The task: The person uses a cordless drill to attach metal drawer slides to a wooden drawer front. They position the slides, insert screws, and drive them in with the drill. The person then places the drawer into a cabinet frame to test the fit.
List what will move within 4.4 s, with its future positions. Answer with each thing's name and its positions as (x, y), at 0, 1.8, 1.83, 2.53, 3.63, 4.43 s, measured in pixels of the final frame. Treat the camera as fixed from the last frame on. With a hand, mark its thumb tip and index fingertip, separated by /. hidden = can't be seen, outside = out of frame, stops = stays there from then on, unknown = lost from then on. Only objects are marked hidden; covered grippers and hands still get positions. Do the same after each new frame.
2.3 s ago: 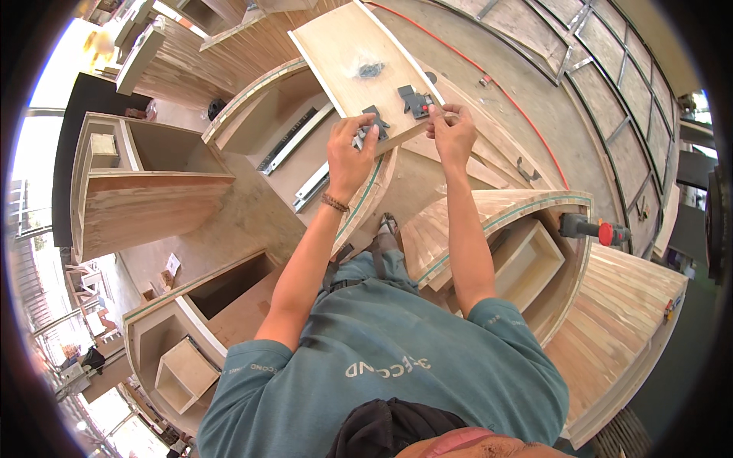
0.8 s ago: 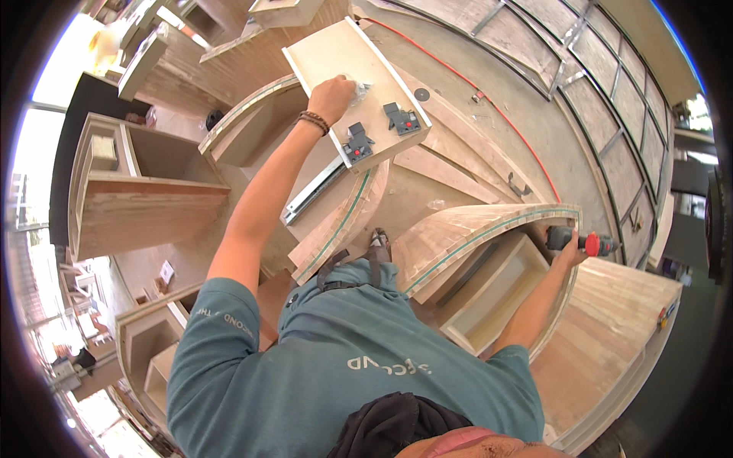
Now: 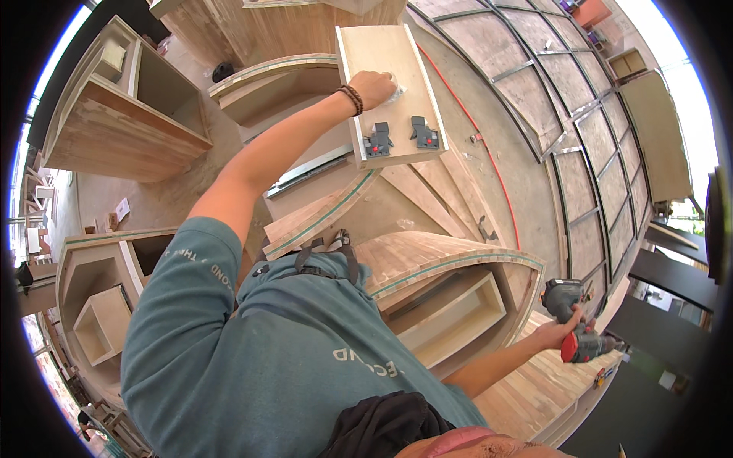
grey and red cordless drill: (578, 329) (559, 332) (557, 318) (523, 172) (519, 184) (500, 182)
clear plastic bag of screws: (395, 88) (396, 95) (397, 94) (393, 93) (393, 94) (379, 76)
left hand: (383, 92)/(382, 91) (390, 111)/(392, 104) (388, 108)/(390, 102) (381, 99)/(381, 100) (383, 97)/(384, 96) (380, 98)/(380, 93)
right hand: (576, 311)/(587, 314) (557, 310)/(586, 297) (553, 292)/(581, 280) (505, 161)/(524, 148) (501, 176)/(517, 164) (481, 181)/(494, 165)

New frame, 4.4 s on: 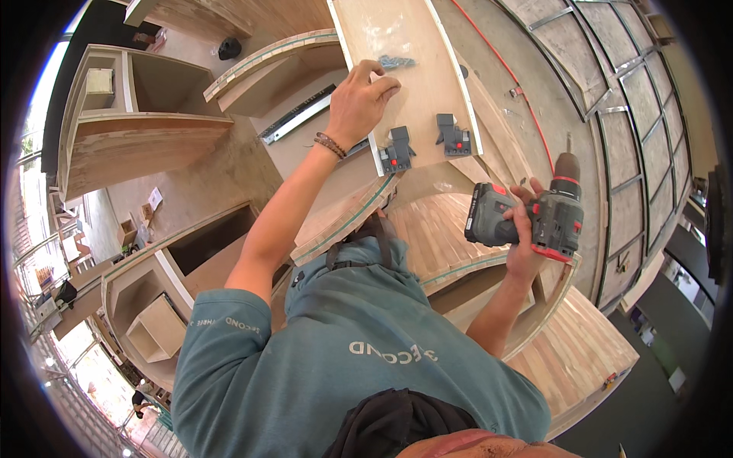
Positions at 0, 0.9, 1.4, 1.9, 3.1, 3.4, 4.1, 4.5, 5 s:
grey and red cordless drill: (538, 220) (451, 227) (436, 244) (465, 262) (475, 256) (478, 254) (474, 244) (472, 247) (467, 244)
small silver screw: hidden (390, 151) (388, 161) (435, 153) (438, 153) (439, 153) (424, 152) (425, 156) (418, 155)
left hand: (396, 90)/(395, 84) (377, 141)/(388, 138) (378, 154)/(395, 146) (397, 180)/(404, 139) (396, 173)/(408, 154) (395, 173)/(405, 155) (396, 174)/(389, 168) stops
right hand: (518, 206)/(536, 183) (426, 242)/(449, 202) (406, 248)/(430, 230) (432, 258)/(471, 226) (445, 252)/(475, 226) (451, 250)/(481, 224) (444, 247)/(483, 210) (443, 250)/(483, 213) (437, 248)/(477, 210)

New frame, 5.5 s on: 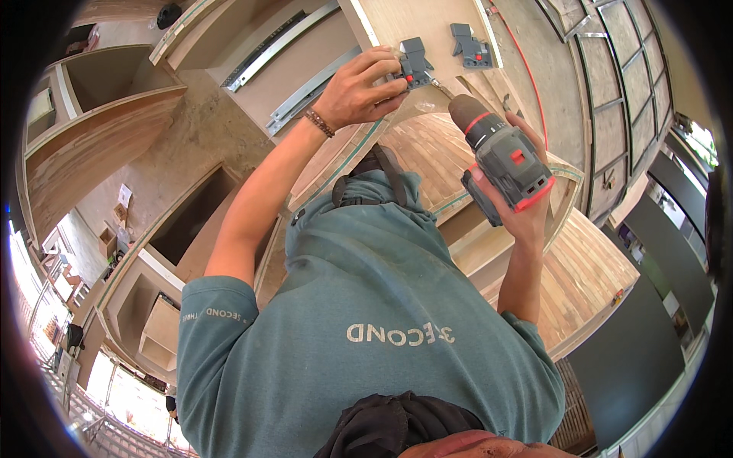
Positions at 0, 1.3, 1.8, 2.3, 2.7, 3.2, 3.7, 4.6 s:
grey and red cordless drill: (504, 160) (486, 129) (477, 113) (479, 90) (473, 83) (467, 75) (466, 73) (463, 80)
small silver screw: (429, 78) (407, 87) (402, 88) hidden hidden hidden hidden hidden
right hand: (475, 174)/(509, 119) (481, 156)/(479, 97) (479, 146)/(478, 86) (486, 125)/(487, 84) (486, 116)/(483, 80) (483, 98)/(479, 68) (484, 101)/(479, 68) (478, 109)/(472, 71)

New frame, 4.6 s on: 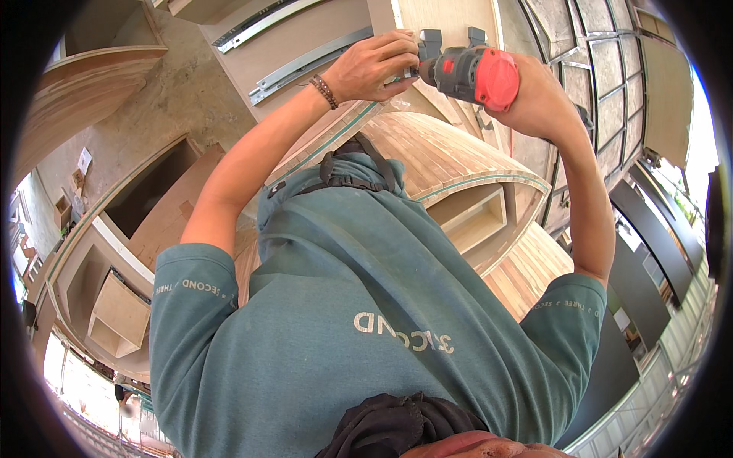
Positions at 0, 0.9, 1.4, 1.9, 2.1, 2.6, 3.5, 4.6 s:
grey and red cordless drill: (478, 77) (529, 127) (516, 137) (515, 141) (518, 141) (519, 138) (509, 93) (496, 66)
left hand: (410, 77)/(418, 62) outside (427, 73)/(447, 53) (426, 84)/(450, 62) (430, 86)/(456, 65) (434, 84)/(463, 62) (429, 80)/(450, 35) (425, 77)/(440, 38)
right hand: (487, 105)/(486, 71) (510, 151)/(531, 110) (496, 162)/(516, 114) (495, 164)/(509, 115) (498, 169)/(510, 115) (503, 165)/(514, 114) (507, 124)/(510, 95) (506, 95)/(502, 66)

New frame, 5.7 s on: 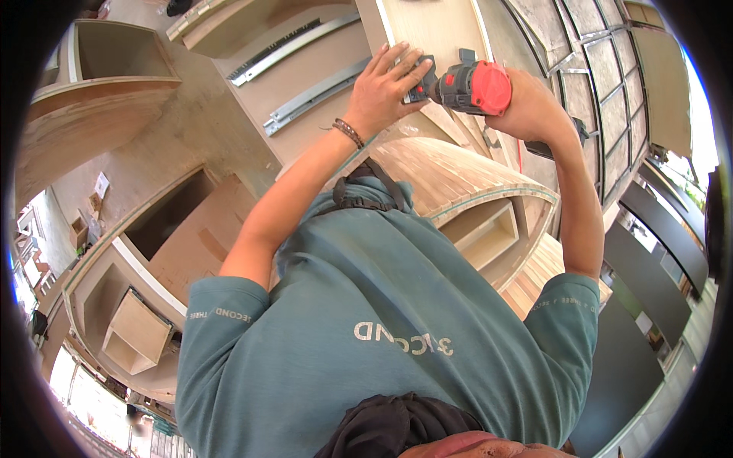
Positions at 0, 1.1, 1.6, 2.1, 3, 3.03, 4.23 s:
grey and red cordless drill: (474, 88) (526, 147) (539, 148) (534, 138) (524, 147) (522, 148) (494, 149)
clear plastic bag of screws: hidden (420, 5) (422, 5) (420, 4) outside stops
left hand: (422, 102)/(433, 63) outside (415, 6)/(411, 3) (412, 3)/outside (434, 41)/(429, 35) (436, 41)/(429, 35) (459, 55)/(465, 59)
right hand: (490, 116)/(490, 90) (513, 163)/(537, 135) (520, 156)/(533, 151) (517, 148)/(530, 142) (503, 156)/(518, 144) (502, 157)/(518, 143) (469, 149)/(490, 124)

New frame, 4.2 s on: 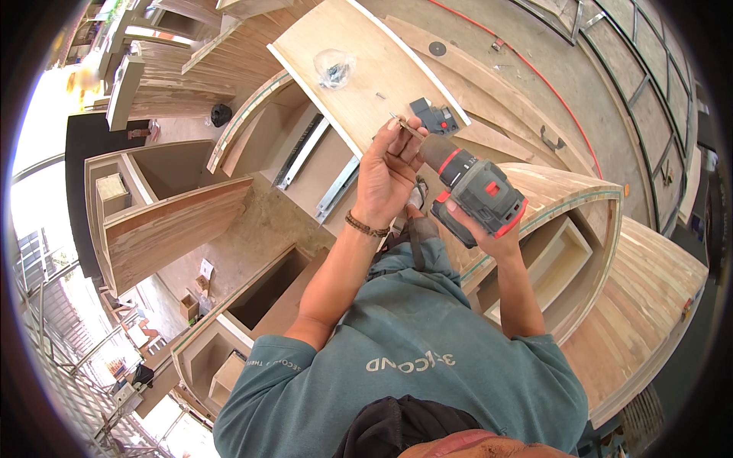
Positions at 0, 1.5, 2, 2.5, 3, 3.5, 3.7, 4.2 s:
grey and red cordless drill: (479, 195) (534, 183) (552, 169) (533, 137) (528, 129) (521, 120) (513, 117) (513, 113)
small silver screw: (397, 120) (483, 96) (473, 105) (456, 128) (459, 128) (457, 127) stops
left hand: (389, 124)/(402, 122) (447, 143)/(441, 114) (448, 143)/(440, 108) (452, 139)/(432, 102) (452, 139)/(431, 104) unknown
right hand: (449, 207)/(466, 169) (504, 183)/(517, 166) (522, 188)/(544, 163) (528, 169)/(537, 136) (529, 164)/(535, 131) (531, 146)/(531, 113) (523, 139)/(523, 109) (526, 138)/(523, 105)

